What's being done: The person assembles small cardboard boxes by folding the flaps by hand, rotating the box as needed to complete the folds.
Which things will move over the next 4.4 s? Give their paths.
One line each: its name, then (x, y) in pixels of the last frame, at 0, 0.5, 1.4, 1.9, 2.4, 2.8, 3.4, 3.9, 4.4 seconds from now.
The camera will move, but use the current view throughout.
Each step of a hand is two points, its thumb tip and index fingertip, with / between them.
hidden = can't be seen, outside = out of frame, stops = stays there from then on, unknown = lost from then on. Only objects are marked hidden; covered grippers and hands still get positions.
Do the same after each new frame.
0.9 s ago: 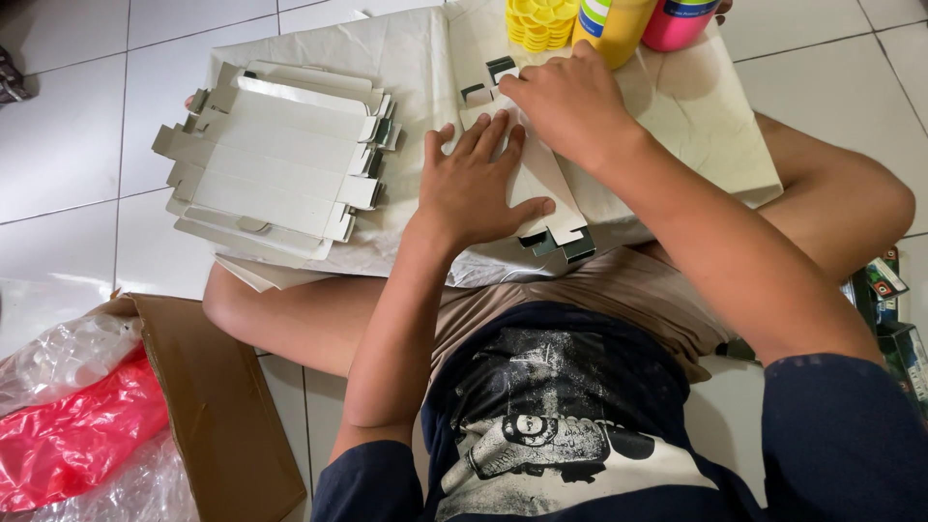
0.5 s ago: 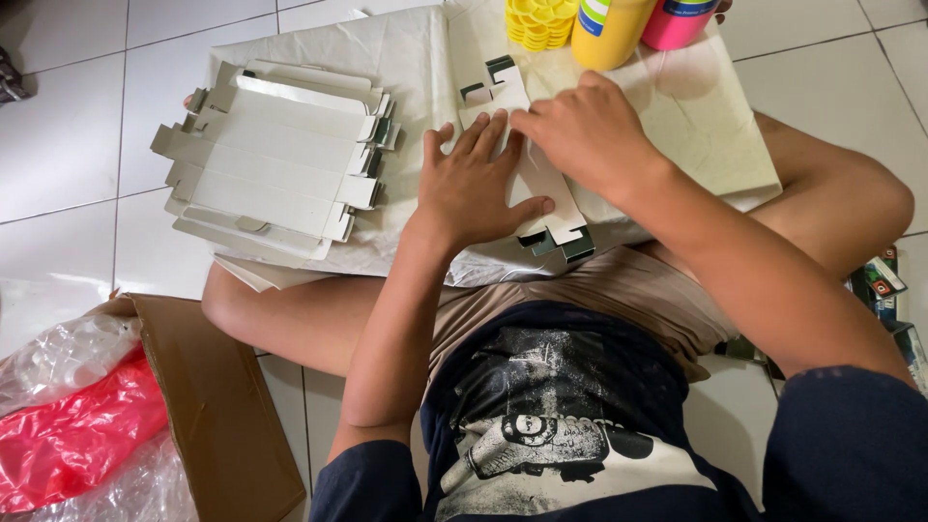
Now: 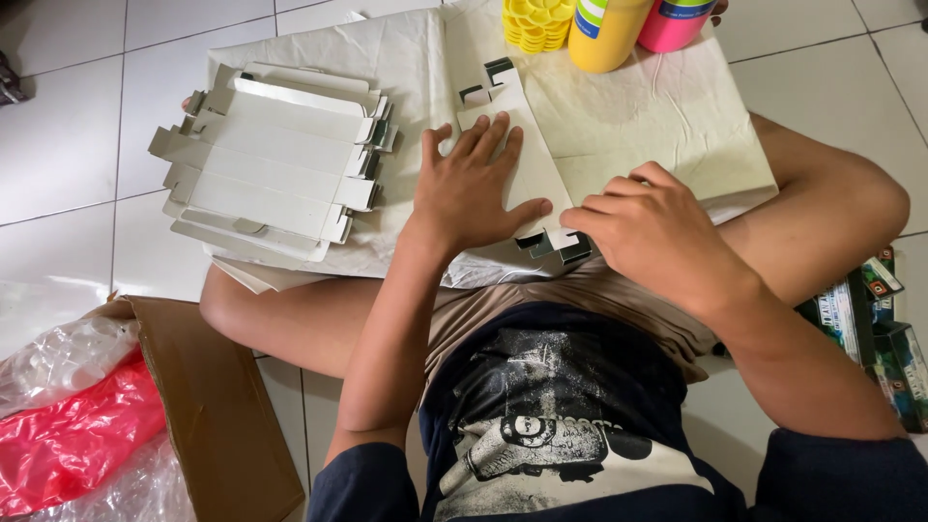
small printed cardboard box with white inside: (528, 162) (558, 189) (553, 150) stops
left hand: (552, 205)/(520, 138) (541, 216)/(543, 152) (506, 201)/(515, 155) (479, 184)/(490, 119) (500, 159)/(487, 126) (481, 168)/(505, 145) (477, 158)/(509, 143) (543, 214)/(535, 155) (547, 200)/(544, 151)
right hand: (574, 222)/(580, 223) (568, 181)/(582, 118) (597, 173)/(601, 160) (597, 168)/(619, 133) (594, 164)/(610, 120) (629, 146)/(614, 135) (643, 146)/(607, 137) (626, 178)/(583, 160) (570, 183)/(569, 146)

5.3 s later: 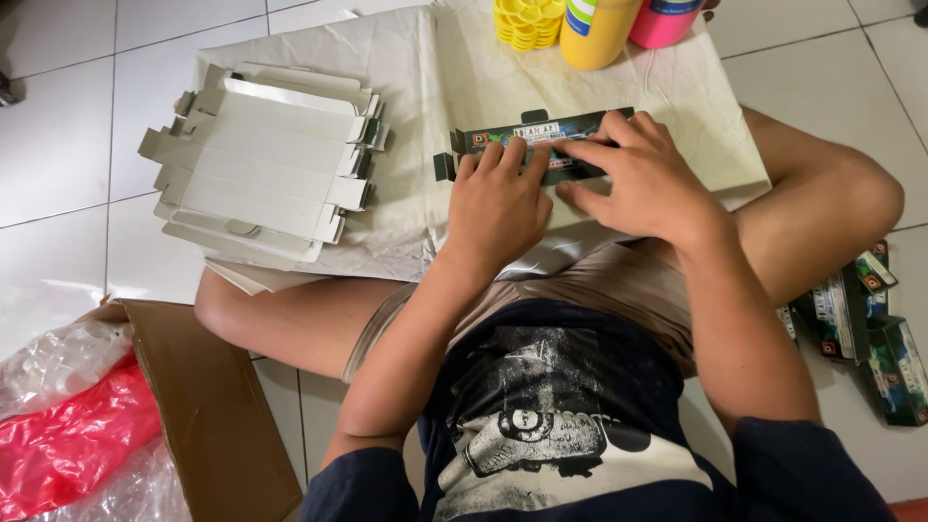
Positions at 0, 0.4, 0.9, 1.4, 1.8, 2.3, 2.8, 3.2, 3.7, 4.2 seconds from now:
small printed cardboard box with white inside: (545, 148) (545, 146) (550, 149) (549, 150) (548, 140) (547, 162) (556, 126) (556, 105) (552, 117) (546, 137)
left hand: (539, 186)/(541, 151) (529, 173)/(531, 144) (516, 154)/(518, 157) (494, 154)/(489, 153) (483, 152)/(488, 144) (458, 208)/(493, 172) (473, 134)/(449, 37) (498, 134)/(451, 32) (503, 148)/(461, 70) (511, 180)/(489, 159)
right hand: (562, 190)/(564, 152) (566, 171)/(563, 140) (566, 149)/(564, 141) (580, 144)/(584, 139) (590, 163)/(592, 139) (665, 188)/(614, 169) (612, 152)/(624, 87) (615, 103)/(640, 39) (568, 139)/(587, 117) (542, 170)/(557, 153)

